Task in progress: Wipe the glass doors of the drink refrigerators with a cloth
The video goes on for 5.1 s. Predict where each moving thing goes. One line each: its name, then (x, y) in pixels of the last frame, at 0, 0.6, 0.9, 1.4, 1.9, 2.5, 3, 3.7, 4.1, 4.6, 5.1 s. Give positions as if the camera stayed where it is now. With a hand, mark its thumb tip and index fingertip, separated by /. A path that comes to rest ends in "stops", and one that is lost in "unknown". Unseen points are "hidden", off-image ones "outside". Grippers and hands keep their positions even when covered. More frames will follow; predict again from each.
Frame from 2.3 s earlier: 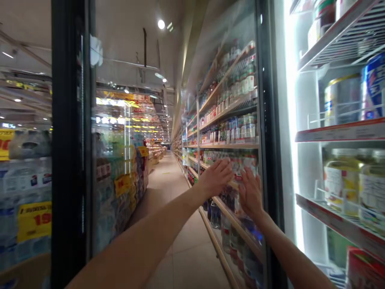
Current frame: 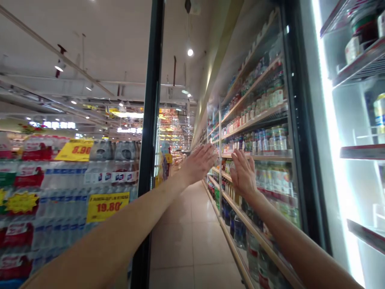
small pale cloth: (211, 156) (217, 156) (209, 155) (253, 155) (284, 155) (270, 150) (248, 138) (204, 131) (170, 166) (166, 222) (188, 214)
left hand: (208, 157)/(213, 147) (217, 160)/(221, 148) (214, 169)/(207, 144) (204, 175)/(196, 151) (203, 173)/(195, 151) (204, 174)/(196, 152) (189, 161)/(182, 143) (158, 165)/(156, 143) (151, 181)/(149, 159) (158, 213)/(160, 192) (176, 228)/(179, 208)
right hand: (232, 168)/(231, 152) (238, 171)/(237, 155) (215, 167)/(214, 150) (244, 160)/(242, 148) (276, 159)/(279, 148) (260, 155)/(262, 142) (239, 148)/(239, 135) (200, 140)/(196, 126) (176, 180)/(164, 173) (174, 234)/(161, 230) (197, 228)/(183, 221)

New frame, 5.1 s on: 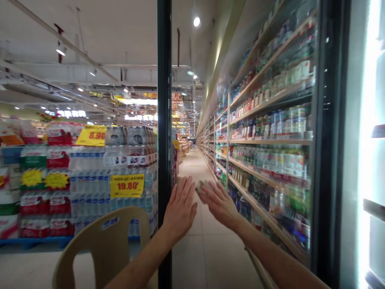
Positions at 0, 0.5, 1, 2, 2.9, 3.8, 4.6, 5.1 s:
small pale cloth: (203, 189) (215, 189) (230, 188) (247, 202) (248, 217) (261, 222) (261, 222) (275, 210)
black-framed glass refrigerator door: (239, 140) (233, 142) (230, 139) (227, 146) (229, 154) (218, 160) stops
left hand: (193, 201)/(196, 183) (203, 205)/(203, 187) (218, 205)/(218, 187) (230, 223)/(231, 206) (194, 247)/(195, 227) (221, 242)/(222, 224) (228, 240)/(227, 225) (230, 244)/(232, 229)
right hand: (211, 201)/(199, 195) (223, 201)/(216, 190) (234, 202)/(227, 191) (247, 219)/(246, 206) (239, 233)/(237, 219) (258, 237)/(255, 224) (259, 240)/(257, 226) (267, 225)/(269, 212)

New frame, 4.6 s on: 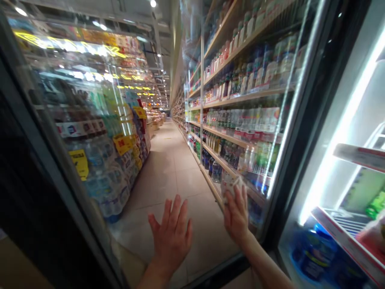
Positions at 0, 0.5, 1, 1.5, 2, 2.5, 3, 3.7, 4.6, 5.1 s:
small pale cloth: (232, 187) (250, 171) (257, 170) (245, 165) (234, 156) (245, 148) (254, 144) (189, 175) (238, 173) (242, 188)
black-framed glass refrigerator door: (176, 116) (177, 111) (179, 109) (177, 104) (178, 102) (180, 101) (182, 101) (184, 103) (187, 108) (187, 112)
left hand: (191, 217)/(187, 203) (194, 222)/(195, 206) (201, 211)/(202, 194) (191, 202)/(189, 184) (188, 199)/(188, 181) (188, 191)/(184, 171) (193, 187)/(190, 166) (164, 204)/(157, 185) (148, 226)/(140, 208) (166, 225)/(161, 210)
right hand: (228, 206)/(228, 193) (238, 189)/(243, 175) (249, 186)/(254, 171) (237, 183)/(240, 167) (231, 177)/(231, 160) (238, 166)/(243, 149) (246, 159)/(250, 139) (191, 194)/(181, 179) (223, 186)/(225, 171) (232, 202)/(231, 190)

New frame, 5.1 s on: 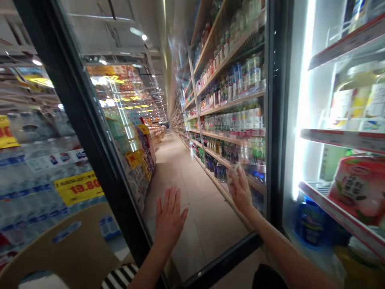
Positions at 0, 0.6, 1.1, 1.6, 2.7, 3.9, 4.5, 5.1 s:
small pale cloth: (235, 173) (243, 174) (240, 172) (228, 170) (224, 154) (228, 143) (237, 139) (226, 136)
left hand: (184, 205)/(179, 191) (193, 206)/(191, 192) (195, 204)/(195, 188) (199, 191)/(195, 174) (201, 175)/(195, 157) (183, 179)/(175, 162) (179, 181)/(168, 163) (176, 181)/(168, 164)
right hand: (230, 186)/(227, 175) (237, 187)/(236, 175) (234, 183)/(234, 170) (229, 182)/(224, 171) (227, 165)/(219, 155) (224, 157)/(223, 144) (230, 149)/(234, 134) (222, 149)/(224, 133)

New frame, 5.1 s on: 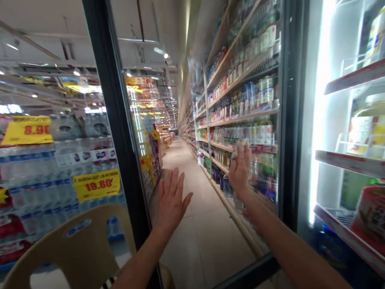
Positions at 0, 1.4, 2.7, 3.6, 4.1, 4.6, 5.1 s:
small pale cloth: (241, 150) (169, 222) (207, 208) (262, 187) (264, 173) (273, 165) (268, 154)
left hand: (189, 189)/(184, 172) (157, 213)/(150, 194) (200, 218)/(197, 201) (208, 208)/(206, 189) (210, 197)/(207, 179) (211, 194)/(209, 176) (213, 184)/(208, 165)
right hand: (235, 162)/(239, 147) (176, 227)/(164, 224) (215, 217)/(205, 209) (251, 196)/(257, 184) (256, 182)/(264, 169) (263, 170)/(270, 157) (260, 163)/(263, 148)

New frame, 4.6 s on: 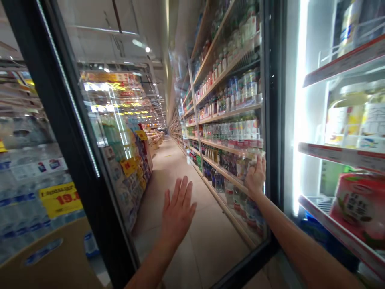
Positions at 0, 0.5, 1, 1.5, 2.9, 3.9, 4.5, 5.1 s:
small pale cloth: (259, 161) (254, 150) (239, 147) (208, 157) (226, 127) (157, 151) (128, 172) (168, 116)
black-framed glass refrigerator door: (180, 130) (180, 129) (181, 130) (178, 127) (182, 124) (182, 121) (183, 111) (180, 104)
left hand: (197, 197)/(192, 179) (199, 187)/(192, 166) (197, 175)/(189, 153) (190, 175)/(182, 154) (166, 172)/(149, 147) (154, 180)/(132, 155) (122, 165)/(87, 133) (159, 135)/(140, 108)
right hand: (250, 167)/(256, 153) (247, 159)/(248, 144) (238, 158)/(236, 144) (217, 167)/(207, 157) (220, 143)/(219, 126) (175, 159)/(155, 149) (141, 177)/(121, 177) (187, 128)/(171, 116)

